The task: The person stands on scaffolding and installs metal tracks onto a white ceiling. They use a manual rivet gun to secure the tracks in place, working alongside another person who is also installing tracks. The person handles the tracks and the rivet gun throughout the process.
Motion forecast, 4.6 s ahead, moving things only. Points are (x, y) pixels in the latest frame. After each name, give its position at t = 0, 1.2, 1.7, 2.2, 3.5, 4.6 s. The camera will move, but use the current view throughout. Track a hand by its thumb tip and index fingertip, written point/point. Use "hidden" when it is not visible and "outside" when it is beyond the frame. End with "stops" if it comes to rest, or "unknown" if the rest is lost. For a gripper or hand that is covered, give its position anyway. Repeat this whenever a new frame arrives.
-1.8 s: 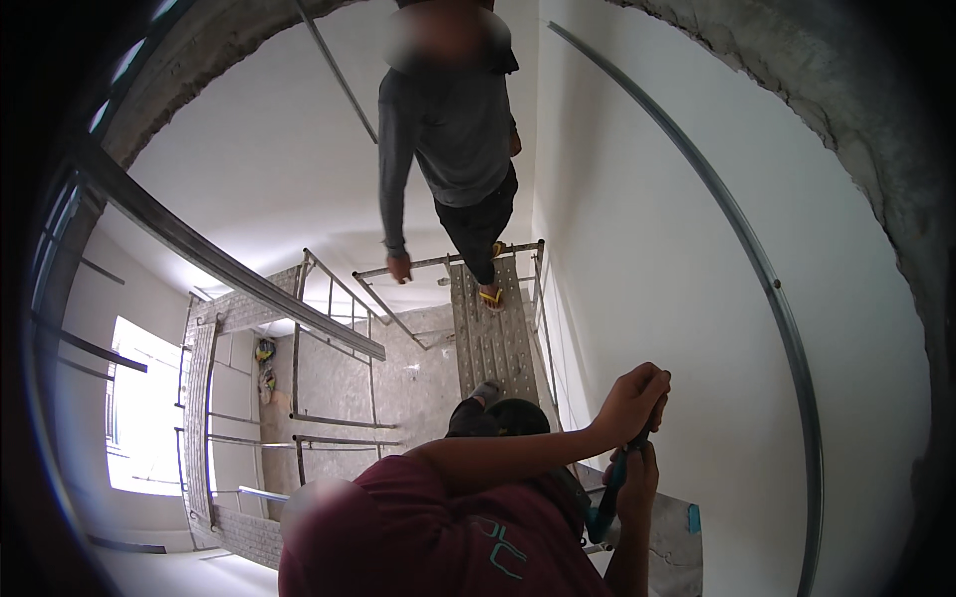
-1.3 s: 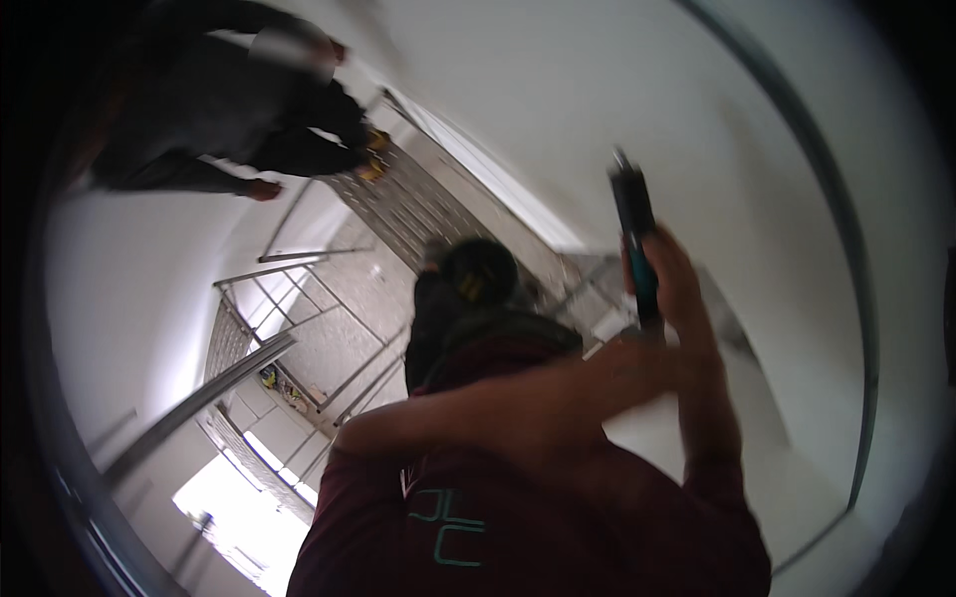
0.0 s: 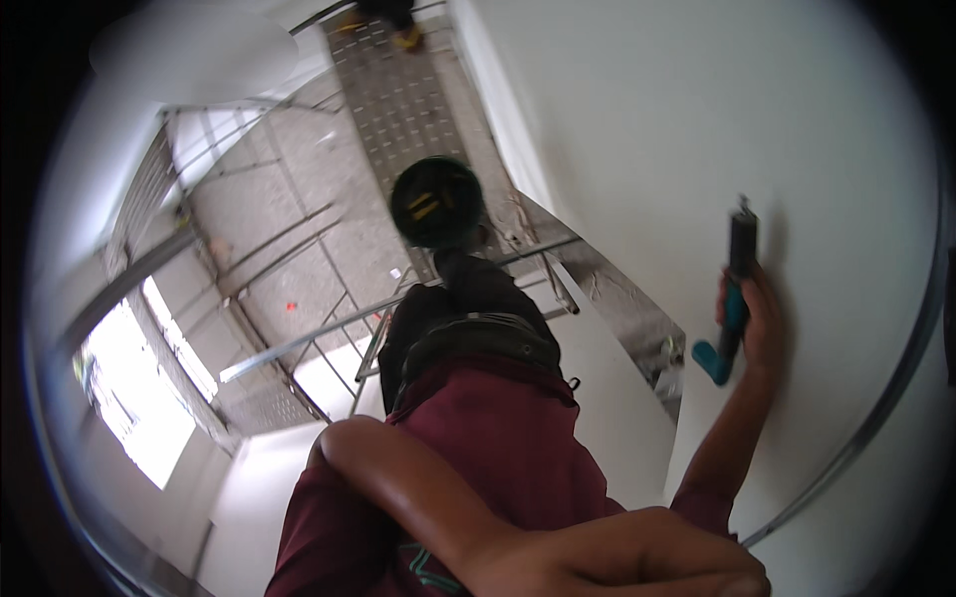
teal and black rivet gun: (735, 298) (744, 292) (764, 320) (494, 365) (462, 367) (398, 329)
long silver metal track bundle: (373, 309) (373, 309) (373, 309) (373, 309) (412, 303) (451, 298)
left hand: (753, 577)/outside (419, 382)/(416, 380) (433, 363)/(431, 363) (471, 339)/(490, 336) (450, 348)/(456, 353) (374, 315)/(376, 317)
right hand: (749, 277)/(729, 269) (762, 252)/(747, 257) (779, 275)/(760, 268) (490, 368)/(486, 349) (509, 278)/(506, 266) (513, 289)/(512, 271)

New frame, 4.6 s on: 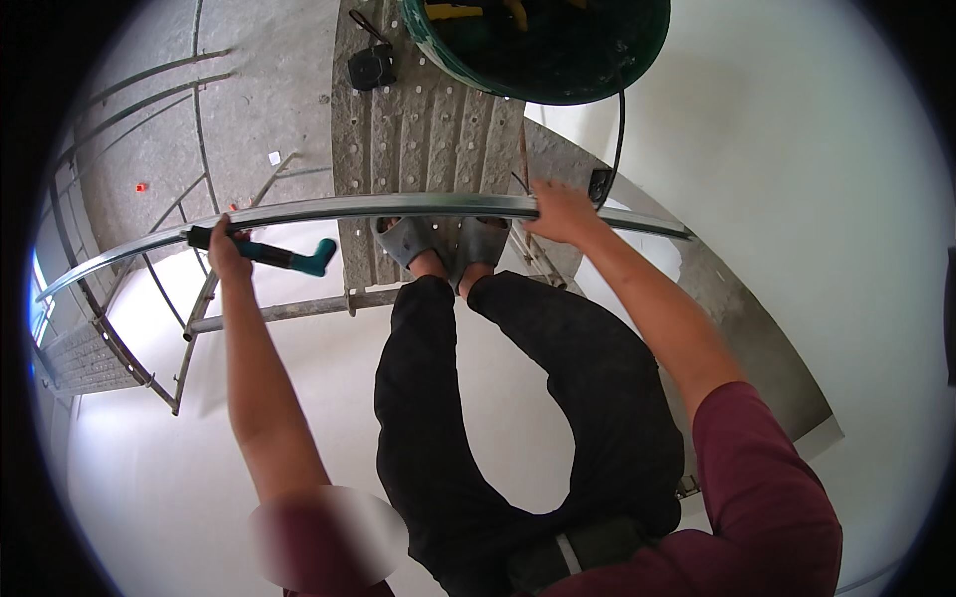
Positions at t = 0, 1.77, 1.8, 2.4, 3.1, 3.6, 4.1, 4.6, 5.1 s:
teal and black rivet gun: (261, 252) (446, 342) (482, 363) (319, 345) (356, 387) (122, 321) (102, 295) (366, 345) (399, 334)
long silver metal track bundle: (373, 206) (174, 340) (194, 364) (196, 367) (226, 334) (79, 234) hidden hidden outside
left hand: (220, 217)/(223, 223) (368, 260)/(393, 276) (394, 278)/(418, 289) (252, 329)/(272, 300) (295, 351)/(309, 345) (59, 300)/(73, 290) (103, 280)/(104, 274) (382, 323)/(367, 305) (423, 301)/(400, 287)
right hand: (526, 225)/(533, 192) (541, 328)/(560, 279) (580, 335)/(601, 298) (646, 418)/(662, 389) (604, 406)/(617, 393) (533, 366)/(556, 343) (113, 194)/(136, 139) unknown

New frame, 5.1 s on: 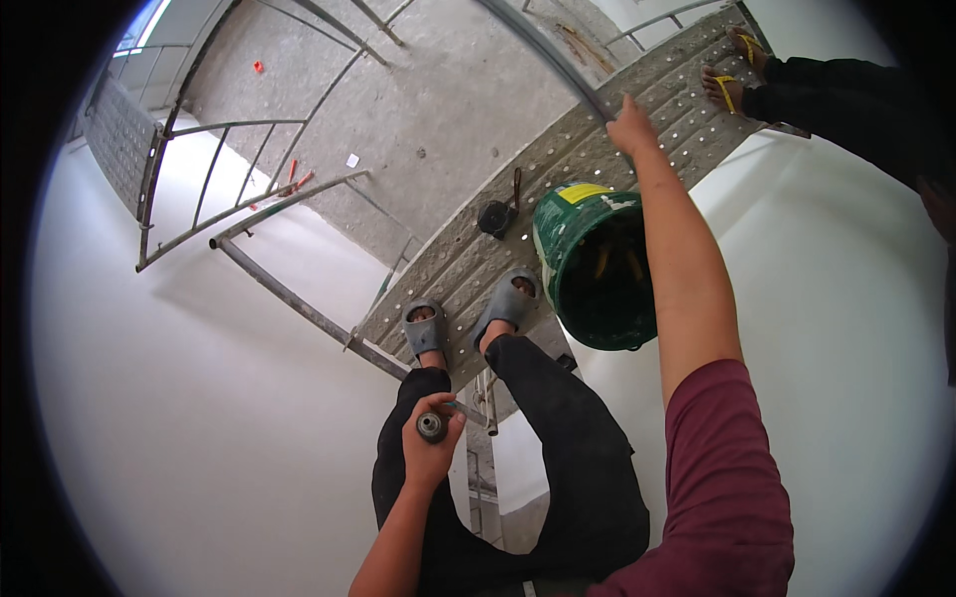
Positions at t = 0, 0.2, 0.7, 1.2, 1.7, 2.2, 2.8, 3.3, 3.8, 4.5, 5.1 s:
teal and black rivet gun: (435, 425) (426, 429) outside (665, 509) (639, 505) (606, 521) (660, 510) (664, 503) (723, 575) hidden hidden
long silver metal track bundle: (530, 37) (484, 27) outside stops
left hand: (460, 419)/(451, 403) (451, 419)/(441, 407) outside unknown
right hand: (611, 119)/(621, 98) (600, 160)/(605, 139) (615, 594)/(635, 551) (645, 532)/(650, 522) (614, 520)/(611, 521) (589, 531)/(581, 533) (640, 527)/(638, 527) (640, 525)/(640, 525) outside/(688, 590) unknown

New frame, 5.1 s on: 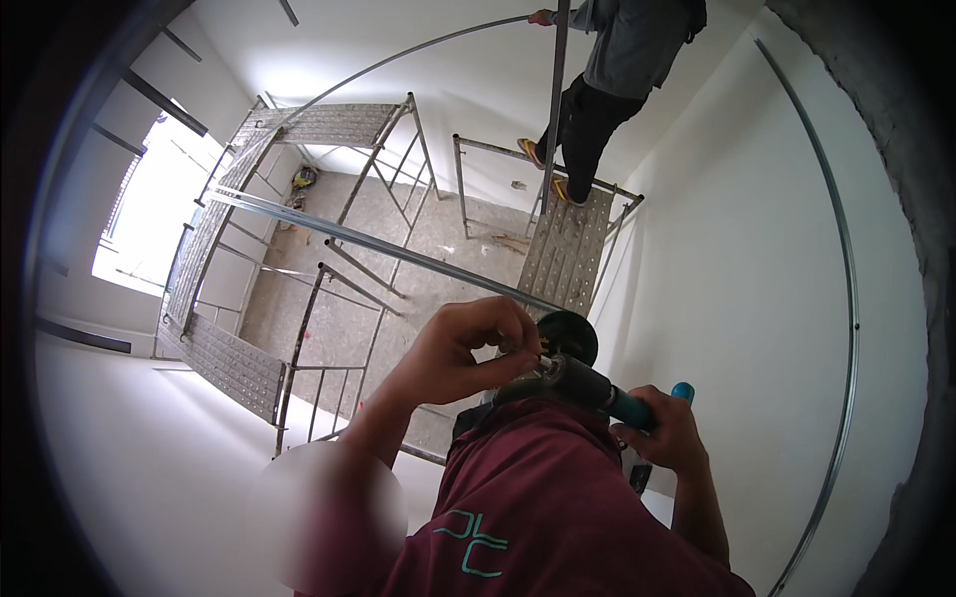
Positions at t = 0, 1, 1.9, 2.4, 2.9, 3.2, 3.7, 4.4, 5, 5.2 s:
teal and black rivet gun: (615, 400) (717, 336) (750, 338) (744, 315) (768, 265) (760, 248) (754, 241) (762, 220) stops
left hand: (527, 362)/(511, 352) (745, 268)/(757, 251) (788, 254)/(794, 269) (713, 254)/(712, 249) (577, 254)/(568, 257) (565, 249)/(555, 253) (572, 251)/(562, 256) (763, 194)/(765, 217) (756, 88)/(765, 102) (753, 118)/(764, 126)
right hand: (614, 432)/(629, 406) (658, 384)/(671, 369) (697, 403)/(709, 388) (713, 358)/(726, 351) (736, 296)/(743, 291) (734, 283)/(741, 277) (739, 280)/(743, 277) (764, 246)/(762, 249) stops

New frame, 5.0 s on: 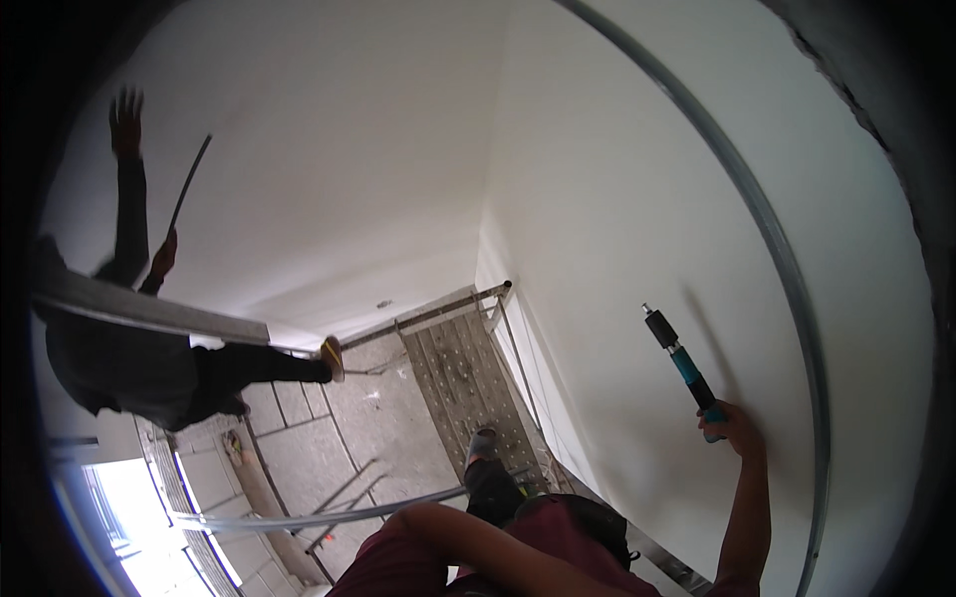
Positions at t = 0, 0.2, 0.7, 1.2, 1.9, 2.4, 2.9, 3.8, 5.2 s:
teal and black rivet gun: (686, 367) (689, 376) (678, 370) (630, 371) (581, 416) (601, 417) (653, 396) (704, 275) (730, 221)
left hand: outside (644, 552)/(675, 524) (656, 267)/(670, 243) (665, 155)/(661, 143) (696, 122)/(699, 110) (694, 106)/(700, 100) (682, 131)/(685, 121) (689, 162)/(694, 154) outside
right hand: (705, 429)/(703, 416) (704, 432)/(701, 419) (697, 434)/(694, 419) (613, 428)/(618, 419) (521, 426)/(537, 427) (535, 414)/(550, 413) (538, 403)/(607, 436) (629, 307)/(691, 315) (665, 267)/(707, 295)

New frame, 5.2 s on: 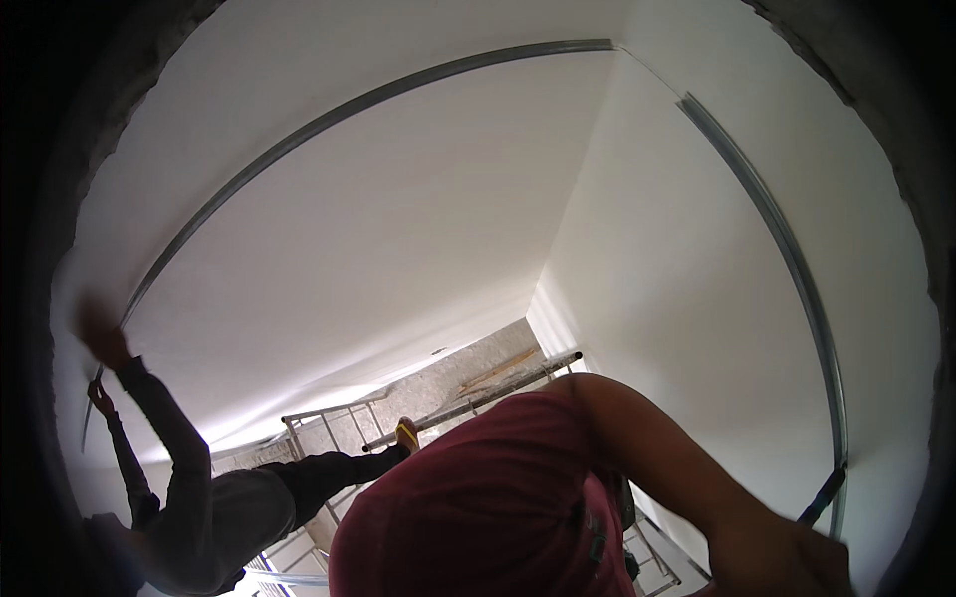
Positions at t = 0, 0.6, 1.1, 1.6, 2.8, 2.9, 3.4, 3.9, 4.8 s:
teal and black rivet gun: (822, 500) (719, 472) (677, 443) (641, 441) (585, 499) (588, 488) (601, 479) (628, 514) (608, 563)
right hand: (769, 548)/(786, 548) (698, 527)/(729, 500) (684, 512)/(707, 483) (644, 506)/(654, 471) (591, 536)/(593, 509) (593, 532)/(596, 507) (594, 524)/(599, 515) (628, 542)/(634, 517) (598, 576)/(608, 563)

